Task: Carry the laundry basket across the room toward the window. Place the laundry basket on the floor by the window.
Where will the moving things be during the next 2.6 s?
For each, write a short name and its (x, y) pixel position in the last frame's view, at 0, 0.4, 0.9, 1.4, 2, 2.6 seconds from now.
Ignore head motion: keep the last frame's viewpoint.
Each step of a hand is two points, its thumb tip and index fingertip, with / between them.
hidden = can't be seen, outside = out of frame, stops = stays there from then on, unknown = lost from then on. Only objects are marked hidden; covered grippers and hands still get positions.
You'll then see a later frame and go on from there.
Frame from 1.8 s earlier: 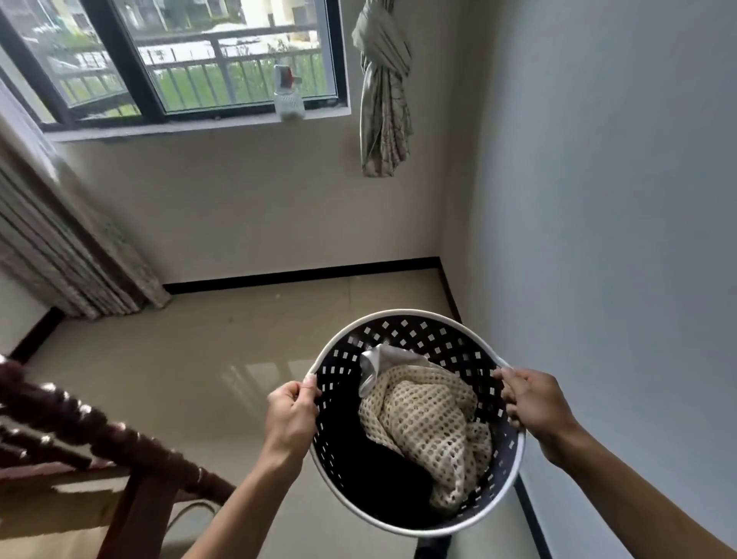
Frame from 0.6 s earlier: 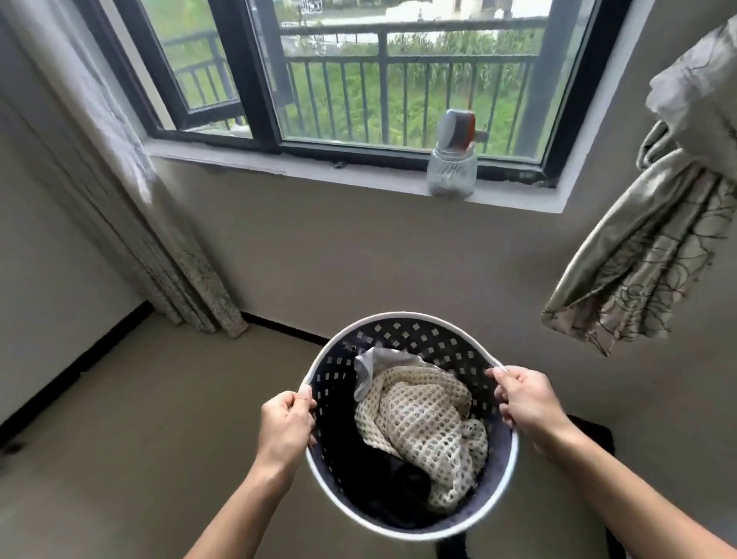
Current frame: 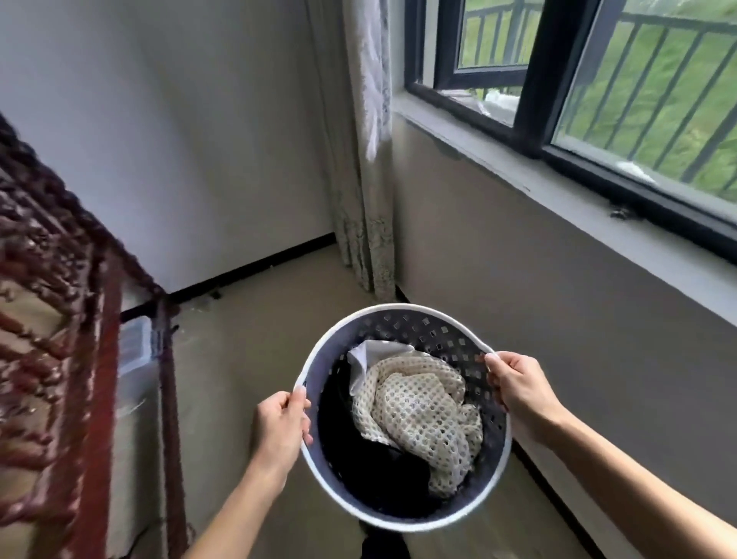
round perforated laundry basket with clothes: (403, 417) (335, 291) (308, 201) (258, 181) (255, 188) (286, 247)
left hand: (299, 389)/(309, 409) (254, 271)/(261, 290) (247, 200)/(255, 214) (207, 182)/(214, 189) (220, 185)/(223, 193) (260, 250)/(262, 255)
right hand: (485, 355)/(487, 376) (398, 253)/(396, 265) (344, 173)/(347, 178) (288, 163)/(291, 164) (283, 176)/(286, 188) (310, 236)/(313, 243)

